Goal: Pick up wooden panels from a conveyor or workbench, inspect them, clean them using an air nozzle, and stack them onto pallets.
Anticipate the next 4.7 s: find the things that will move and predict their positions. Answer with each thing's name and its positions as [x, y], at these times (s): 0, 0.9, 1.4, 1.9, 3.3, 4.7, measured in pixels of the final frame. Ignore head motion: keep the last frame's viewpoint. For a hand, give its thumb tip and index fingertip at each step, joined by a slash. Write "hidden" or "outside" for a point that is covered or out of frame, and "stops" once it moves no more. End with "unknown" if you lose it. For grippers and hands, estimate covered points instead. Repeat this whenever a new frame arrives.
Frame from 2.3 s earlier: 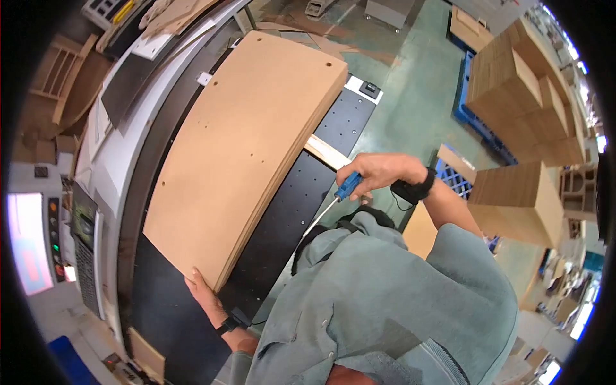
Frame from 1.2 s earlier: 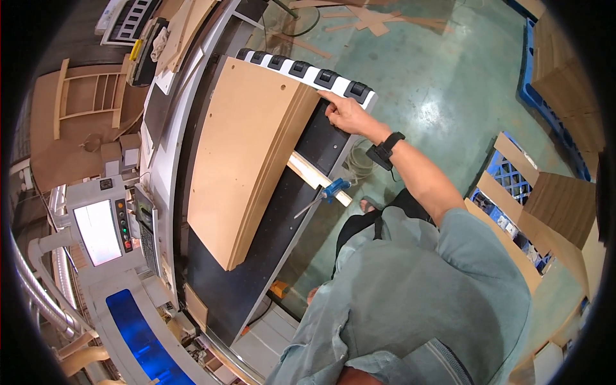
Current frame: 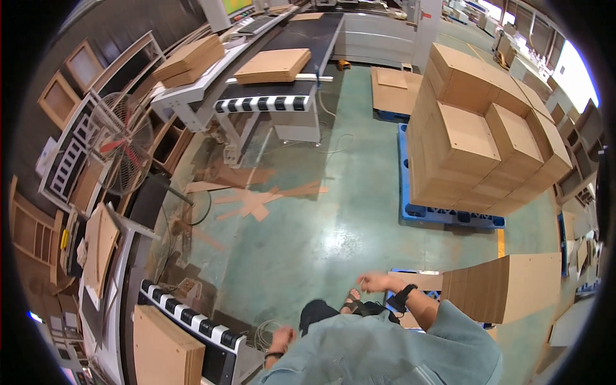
plain square wooden panel: [391, 79] [391, 79] [391, 79] [391, 79] [390, 84] [343, 23]
left hand: [294, 333]/[292, 335] [334, 165]/[333, 168] [368, 97]/[368, 100] [358, 65]/[358, 68] [380, 86]/[378, 88] [317, 24]/[316, 21]
right hand: [362, 288]/[357, 285] [396, 141]/[395, 141] [397, 98]/[396, 99] [381, 69]/[380, 69] [409, 95]/[414, 98] [358, 23]/[359, 26]

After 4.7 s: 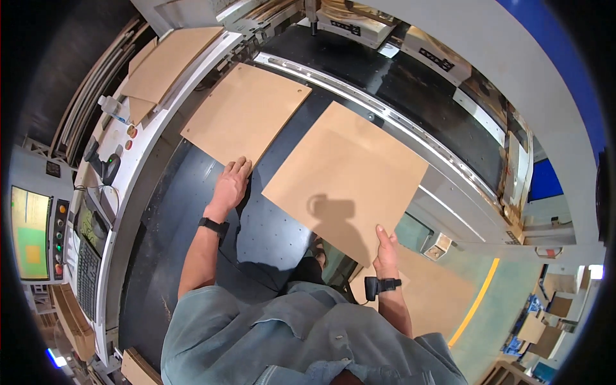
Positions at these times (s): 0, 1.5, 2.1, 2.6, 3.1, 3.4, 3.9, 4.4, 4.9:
plain square wooden panel: [345, 178] [333, 162] [336, 108] [309, 97] [283, 64] stops
square wooden panel with drilled holes: [245, 114] [237, 118] [234, 160] [233, 213] [232, 220] [231, 222] [235, 217] [230, 221] [229, 221]
left hand: [243, 180]/[248, 161] [250, 188]/[253, 168] [242, 240]/[232, 235] [281, 277]/[254, 258] [272, 277]/[249, 267] [273, 282]/[249, 272] [264, 274]/[241, 265] [271, 278]/[248, 268] [272, 275]/[249, 265]
right hand: [380, 225]/[382, 219] [371, 210]/[372, 205] [371, 131]/[371, 128] [333, 155]/[332, 132] [286, 110]/[288, 89] [286, 105]/[288, 86] [281, 98]/[278, 84] [288, 102]/[280, 91] [291, 101]/[283, 90]

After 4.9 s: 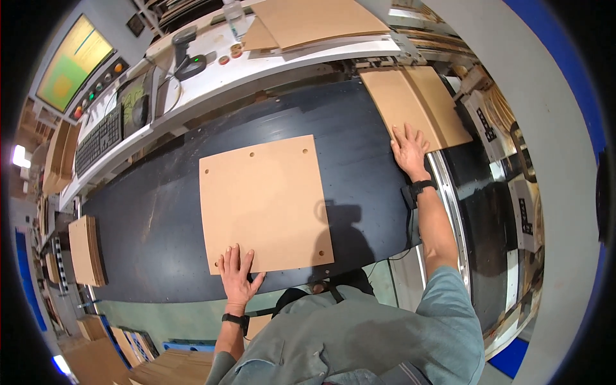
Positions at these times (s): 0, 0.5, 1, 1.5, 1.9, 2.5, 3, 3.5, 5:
blue air nozzle: hidden hidden [96, 303] [96, 303] [96, 303] [96, 303] [96, 303] [92, 303] [68, 219]
square wooden panel with drilled holes: [265, 205] [254, 220] [198, 249] [154, 290] [110, 263] [89, 252] [87, 255] [81, 260] [81, 260]
left hand: [263, 273]/[251, 251] [257, 282]/[237, 272] [203, 290]/[209, 284] [152, 318]/[153, 312] [112, 292]/[116, 290] [92, 274]/[99, 278] [91, 280]/[97, 284] [83, 301]/[88, 301] [169, 346]/[171, 346]
right hand: [394, 142]/[395, 128] [357, 165]/[358, 149] [239, 224]/[238, 205] [179, 264]/[182, 257] [122, 250]/[124, 243] [96, 245]/[107, 245] [96, 247]/[108, 243] [92, 304]/[91, 298] [68, 223]/[65, 220]

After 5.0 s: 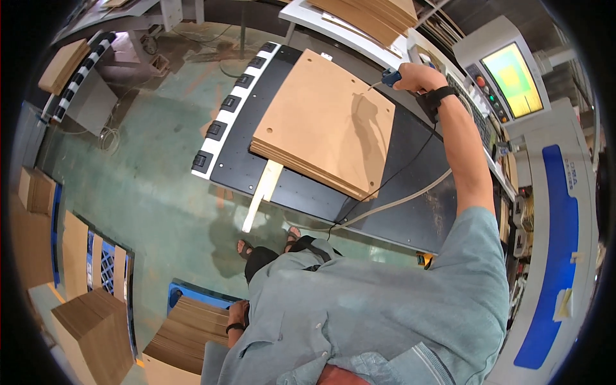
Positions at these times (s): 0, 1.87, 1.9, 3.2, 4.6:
blue air nozzle: [390, 78] [280, 188] [281, 188] hidden hidden
left hand: [245, 303]/[243, 302] [198, 299]/[200, 299] [195, 297]/[197, 297] [105, 278]/[108, 277] [40, 201]/[42, 202]
right hand: [399, 87]/[414, 86] [282, 211]/[290, 198] [286, 215]/[295, 204] [70, 184]/[70, 181] [32, 147]/[33, 148]

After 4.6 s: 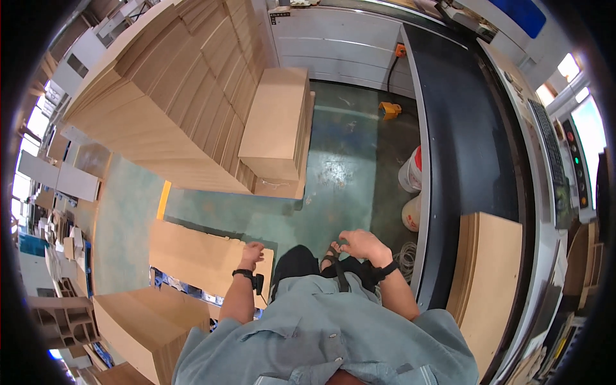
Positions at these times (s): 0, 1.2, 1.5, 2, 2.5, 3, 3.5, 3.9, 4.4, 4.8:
long wooden panel with drilled holes: hidden [477, 85] [477, 85] [477, 87] [447, 105] [449, 134] [477, 229] [490, 156] stops
plain long wooden panel: [275, 111] [275, 111] [275, 111] [275, 111] [275, 111] [275, 111] [275, 111] [275, 111] [281, 128] [293, 113]
left hand: [262, 245]/[263, 245] [239, 179]/[229, 174] [251, 174]/[241, 175] [319, 142]/[318, 142] [398, 100]/[401, 107] [407, 136]/[411, 147] [374, 141]/[372, 147] [274, 148]/[270, 151] [260, 160]/[243, 160] [282, 145]/[274, 152]
right hand: [344, 247]/[343, 240] [311, 149]/[309, 151] [422, 96]/[423, 95] [475, 119]/[480, 122] [404, 126]/[403, 131] [449, 183]/[445, 180] [496, 322]/[495, 322] [436, 163]/[433, 161] [311, 156]/[314, 159] [329, 127]/[332, 133]

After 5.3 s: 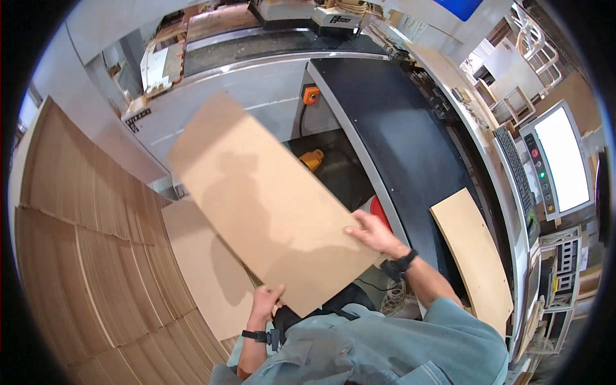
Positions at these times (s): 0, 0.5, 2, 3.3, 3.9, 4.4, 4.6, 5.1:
long wooden panel with drilled holes: [474, 255] [474, 255] [474, 255] [474, 255] [474, 255] [478, 260] [482, 264] [494, 300]
plain long wooden panel: [269, 207] [349, 110] [387, 88] [388, 95] [384, 98] [395, 93] stops
left hand: [281, 285]/[283, 286] [336, 154]/[336, 165] [370, 87]/[373, 77] [363, 79]/[370, 71] [364, 85]/[371, 77] [434, 200]/[442, 193] [444, 197]/[444, 189] [469, 227]/[464, 233]
right hand: [344, 229]/[346, 221] [401, 139]/[398, 142] [395, 116]/[399, 107] [390, 107]/[393, 104] [395, 123]/[401, 125] [445, 243]/[443, 244] [446, 240]/[445, 238] [464, 280]/[457, 273]

